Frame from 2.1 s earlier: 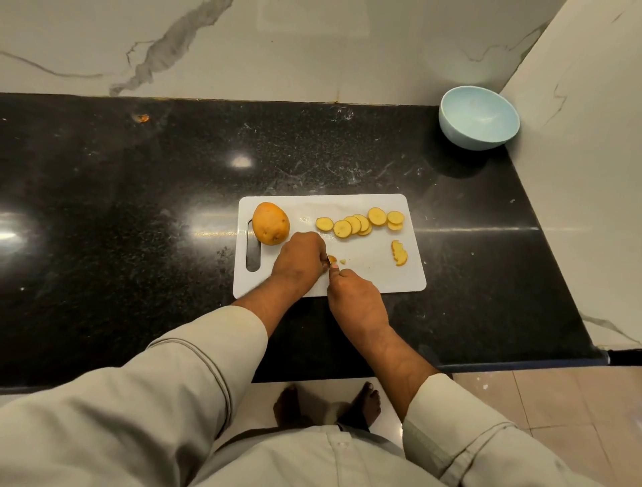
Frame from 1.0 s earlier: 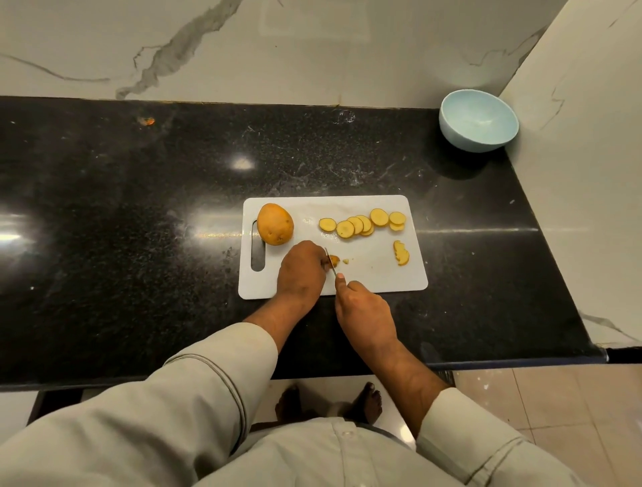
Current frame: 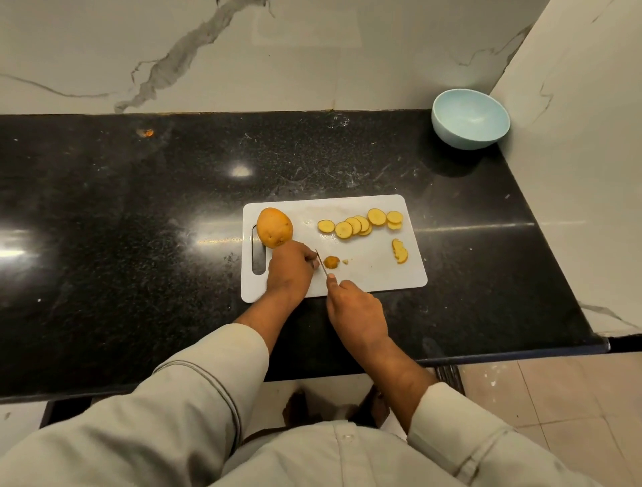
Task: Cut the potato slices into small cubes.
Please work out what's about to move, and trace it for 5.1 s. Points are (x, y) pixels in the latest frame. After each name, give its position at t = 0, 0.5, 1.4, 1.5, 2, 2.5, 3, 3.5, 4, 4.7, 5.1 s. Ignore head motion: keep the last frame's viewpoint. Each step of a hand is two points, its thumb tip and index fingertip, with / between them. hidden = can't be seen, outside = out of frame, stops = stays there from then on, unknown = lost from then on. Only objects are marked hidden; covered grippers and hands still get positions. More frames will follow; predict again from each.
yellow-handled knife: (324, 268) (377, 259) (346, 254) (344, 256) (329, 260) (329, 260) (324, 251) (334, 282) (322, 255) (318, 251) (324, 268)
potato end piece with skin: (331, 262) (380, 256) (391, 255) stops
small potato slice: (326, 227) (326, 227) (321, 251) (320, 254) (318, 258) (323, 256) stops
left hand: (312, 259)/(314, 254) (339, 254)/(341, 250) (319, 244)/(319, 257) (314, 243)/(314, 262) (319, 263)/(311, 249) (320, 260)/(321, 243) (312, 259)/(318, 258) (317, 262)/(317, 255) stops
right hand: (328, 289)/(329, 267) (381, 281)/(383, 263) (353, 275)/(352, 255) (351, 278)/(351, 258) (334, 280)/(334, 259) (331, 278)/(334, 258) (329, 265)/(327, 259) (341, 308)/(340, 283) (327, 275)/(325, 257) (323, 269)/(322, 261) (328, 288)/(327, 264)

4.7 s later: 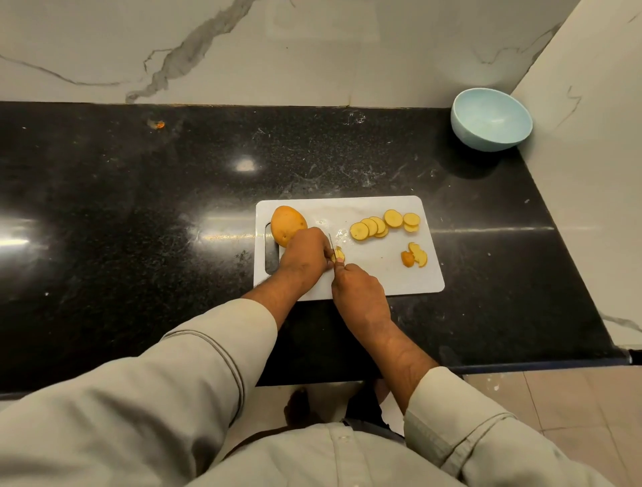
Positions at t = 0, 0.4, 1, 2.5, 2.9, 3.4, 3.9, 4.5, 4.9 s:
yellow-handled knife: (333, 252) (338, 270) (367, 267) (345, 259) (348, 271) (350, 268) (343, 261) (344, 272) (364, 281)
small potato slice: (338, 255) (337, 256) (337, 257) (346, 259) (346, 259) (344, 260) (345, 260) (345, 259) (353, 257)
left hand: (331, 260)/(328, 257) (327, 260)/(326, 256) (332, 254)/(342, 243) (340, 263)/(339, 255) (335, 260)/(339, 256) (336, 267)/(335, 253) (335, 261)/(336, 253) (331, 259)/(336, 259) (345, 264)/(345, 249)
right hand: (337, 270)/(336, 263) (342, 290)/(341, 265) (369, 295)/(372, 270) (349, 281)/(347, 263) (351, 292)/(351, 267) (351, 291)/(353, 267) (343, 281)/(343, 265) (348, 292)/(346, 270) (366, 308)/(367, 283)

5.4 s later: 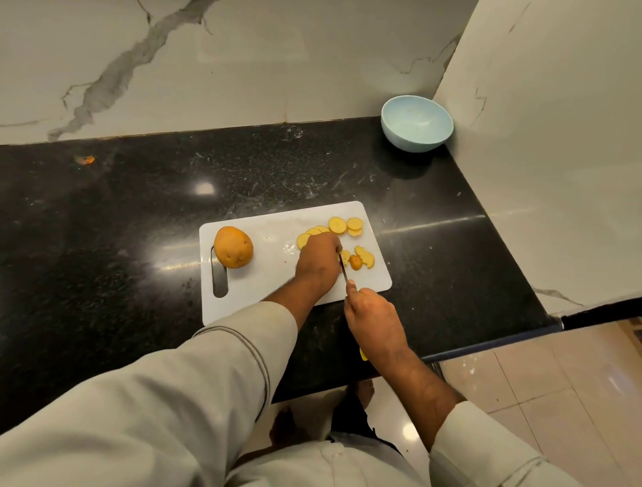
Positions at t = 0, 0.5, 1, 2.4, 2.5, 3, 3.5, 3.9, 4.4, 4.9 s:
yellow-handled knife: (344, 272) (334, 263) (322, 263) (303, 270) (303, 267) (309, 284) (309, 276) (300, 272) (301, 274) (310, 302)
round potato slice: (304, 241) (305, 241) (300, 264) (300, 271) stops
left hand: (333, 258)/(339, 251) (310, 253)/(294, 232) (305, 275)/(295, 250) (297, 273)/(299, 258) (297, 273)/(297, 260) (303, 278)/(295, 264) (297, 275)/(293, 262) (294, 276)/(295, 267) stops
right hand: (346, 293)/(347, 272) (337, 287)/(338, 264) (326, 285)/(326, 262) (305, 292)/(305, 278) (308, 291)/(306, 277) (312, 307)/(311, 282) (311, 302)/(312, 275) (303, 294)/(301, 272) (304, 292)/(303, 277) (315, 327)/(313, 300)

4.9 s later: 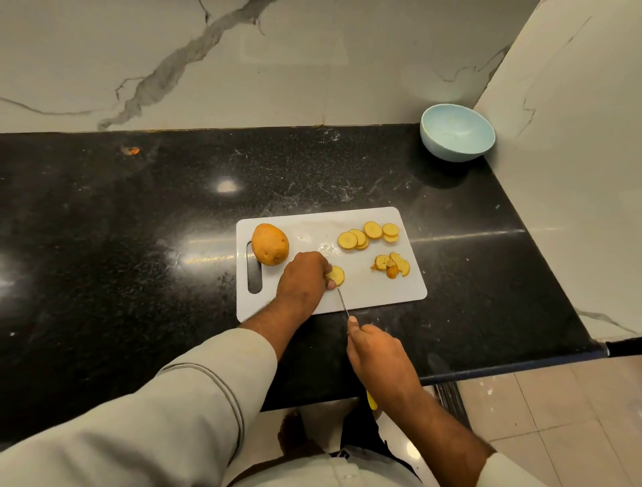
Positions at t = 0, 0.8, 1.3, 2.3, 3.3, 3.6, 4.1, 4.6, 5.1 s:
yellow-handled knife: (344, 305) (333, 278) (333, 283) (364, 277) (345, 280) (345, 280) (343, 274) (337, 269) (344, 288)
left hand: (326, 273)/(326, 268) (325, 275)/(325, 275) (322, 271)/(322, 272) (326, 279)/(349, 270) (335, 284)/(327, 261) (335, 284)/(330, 261) (337, 278)/(329, 261) (328, 271)/(327, 267) (333, 275)/(329, 265)
right hand: (348, 331)/(347, 303) (332, 301)/(333, 278) (331, 293)/(331, 277) (362, 305)/(367, 278) (347, 302)/(348, 278) (347, 303)/(347, 279) (347, 297)/(347, 274) (343, 290)/(338, 268) (351, 316)/(346, 286)

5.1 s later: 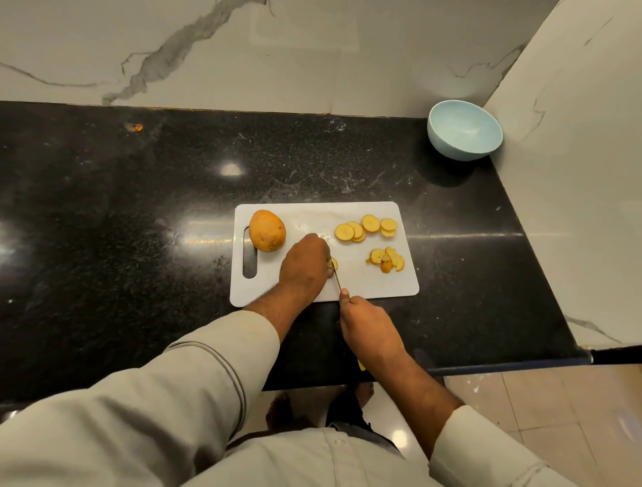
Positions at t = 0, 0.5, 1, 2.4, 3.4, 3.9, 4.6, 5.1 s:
yellow-handled knife: (338, 279) (331, 264) (328, 261) (324, 263) (325, 268) (321, 261) (337, 289) (366, 260)
round potato slice: (333, 264) (330, 265) (331, 263) (334, 264) (330, 265) (330, 264) (329, 266) (354, 264)
left hand: (328, 265)/(325, 255) (322, 265)/(321, 263) (318, 261)/(318, 263) (315, 264)/(316, 265) (316, 267)/(318, 265) (317, 268)/(317, 270) (318, 269)/(317, 266) (353, 266)/(345, 253)
right hand: (343, 307)/(340, 277) (337, 291)/(337, 265) (334, 282)/(330, 266) (329, 286)/(325, 269) (328, 289)/(327, 266) (328, 283)/(324, 258) (341, 311)/(339, 285) (365, 282)/(369, 260)

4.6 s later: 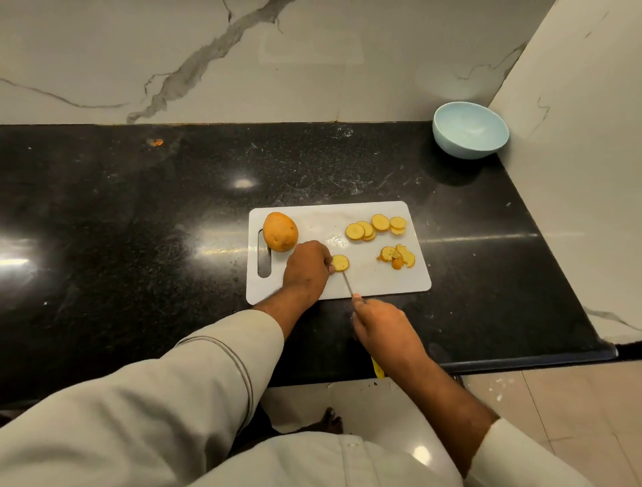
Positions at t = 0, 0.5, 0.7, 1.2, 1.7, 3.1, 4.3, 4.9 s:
yellow-handled knife: (349, 285) (377, 256) (384, 256) (380, 247) (368, 257) (337, 263) (335, 260) (332, 261)
round potato slice: (340, 262) (365, 259) (379, 258) stops
round potato slice: (354, 231) (354, 231) (354, 231) (355, 230) (339, 250) (337, 264) stops
left hand: (330, 267)/(329, 264) (364, 263)/(356, 251) (378, 263)/(372, 251) (366, 244)/(348, 218) (341, 255)/(336, 238) (332, 263)/(327, 258) (327, 266)/(327, 268) (321, 261)/(322, 267)
right hand: (354, 307)/(351, 282) (376, 277)/(380, 257) (384, 274)/(386, 257) (379, 263)/(383, 246) (370, 272)/(375, 248) (346, 288)/(346, 260) (344, 283)/(341, 253) (343, 286)/(337, 255)

